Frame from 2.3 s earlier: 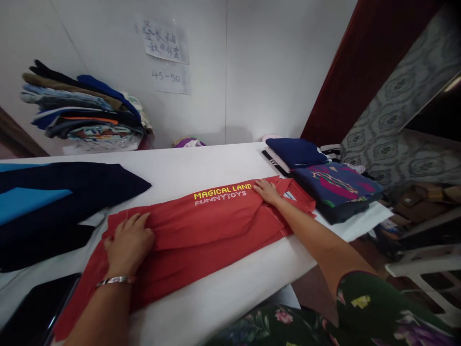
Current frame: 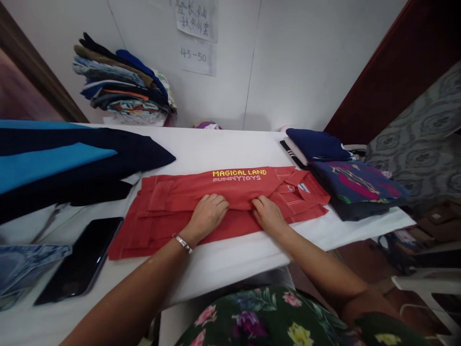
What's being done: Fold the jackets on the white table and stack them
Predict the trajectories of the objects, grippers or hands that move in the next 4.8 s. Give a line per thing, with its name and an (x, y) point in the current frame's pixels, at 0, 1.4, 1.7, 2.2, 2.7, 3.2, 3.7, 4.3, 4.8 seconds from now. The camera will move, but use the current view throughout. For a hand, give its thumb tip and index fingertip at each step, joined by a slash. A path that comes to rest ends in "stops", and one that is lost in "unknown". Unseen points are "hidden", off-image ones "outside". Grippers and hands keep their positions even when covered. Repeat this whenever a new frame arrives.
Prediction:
red long-sleeved shirt with lettering: (232, 207) (241, 207) (243, 207) (243, 204) (224, 205) (224, 204) (224, 204) (233, 204) (244, 206)
left hand: (227, 208)/(226, 210) (184, 201)/(193, 196) (170, 189)/(162, 189) (164, 182)/(160, 176) (194, 184)/(188, 175) (197, 190)/(192, 181) (197, 190)/(192, 181) (200, 190)/(195, 183) (162, 191)/(144, 189)
right hand: (256, 209)/(252, 206) (232, 202)/(230, 190) (232, 202)/(230, 190) (232, 202)/(229, 190) (228, 203)/(226, 189) (269, 175)/(270, 170) (271, 173)/(273, 169) (261, 181)/(259, 175) (247, 199)/(244, 189)

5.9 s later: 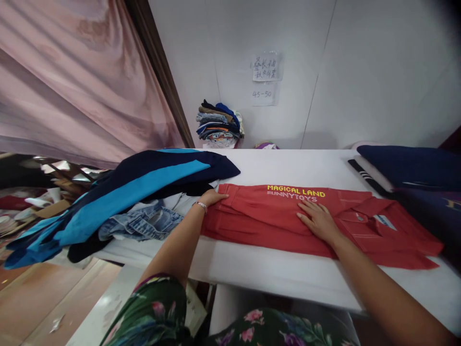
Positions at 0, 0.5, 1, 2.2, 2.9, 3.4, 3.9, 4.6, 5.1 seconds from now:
red long-sleeved shirt with lettering: (295, 221) (293, 220) (292, 214) (327, 205) (356, 217) (350, 225) (340, 221) (335, 222) (332, 222)
left hand: (229, 196)/(220, 198) (230, 197)/(226, 199) (224, 190)/(223, 182) (366, 149)/(358, 147) (342, 203)/(333, 186) (345, 216)/(336, 200) (317, 180)/(311, 182) (302, 172)/(302, 183) (301, 177)/(296, 182)

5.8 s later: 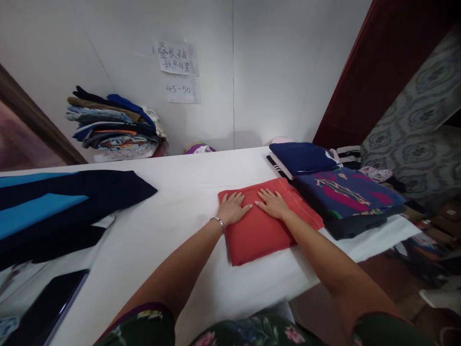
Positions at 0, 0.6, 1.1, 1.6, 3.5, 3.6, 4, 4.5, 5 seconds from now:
red long-sleeved shirt with lettering: (265, 221) (262, 218) (241, 214) (237, 222) (225, 223) (226, 222) (227, 216) (225, 225) (225, 228)
left hand: (252, 205)/(246, 197) (237, 208)/(226, 201) (215, 209)/(209, 198) (200, 229)/(190, 214) (200, 207)/(205, 212) (201, 209)/(205, 212) (202, 199)/(206, 200) (197, 215)/(203, 214) (194, 228)/(195, 217)
right hand: (254, 201)/(256, 192) (293, 204)/(297, 198) (274, 215)/(279, 206) (214, 253)/(214, 229) (280, 224)/(284, 213) (284, 223)/(284, 217) (273, 241)/(264, 244) (265, 224)/(247, 222) (262, 225)/(258, 220)

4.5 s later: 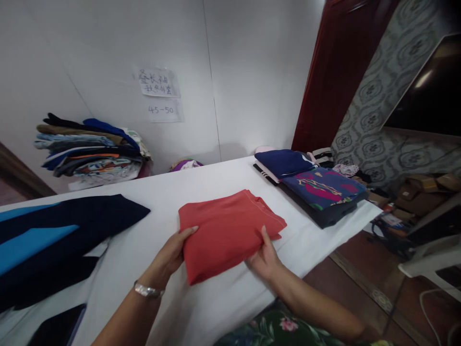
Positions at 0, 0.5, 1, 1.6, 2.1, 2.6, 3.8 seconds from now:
red long-sleeved shirt with lettering: (227, 231) (232, 231) (369, 136) (355, 170) (357, 169) (360, 168) (303, 188)
left hand: (199, 226)/(204, 225) (199, 238)/(197, 229) (289, 156)/(280, 149) (289, 210)/(288, 211) (282, 216)/(282, 215) (283, 218)/(282, 216) (170, 249)/(173, 246)
right hand: (262, 224)/(246, 225) (260, 224)/(256, 221) (344, 155)/(341, 152) (342, 185)/(345, 182) unknown

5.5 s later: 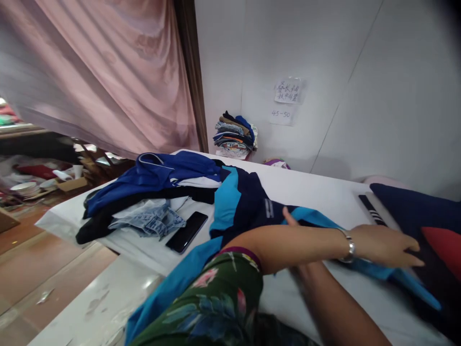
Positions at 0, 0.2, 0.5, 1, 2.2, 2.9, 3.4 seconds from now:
navy and turquoise jacket: (249, 207) (296, 246) (307, 238) (307, 238) (314, 210) (306, 245) (262, 227)
left hand: (422, 256)/(415, 259) (368, 228)/(369, 227) (284, 216)/(281, 207) (246, 204)/(242, 212) (276, 239)/(282, 236) (306, 269)/(310, 251) unknown

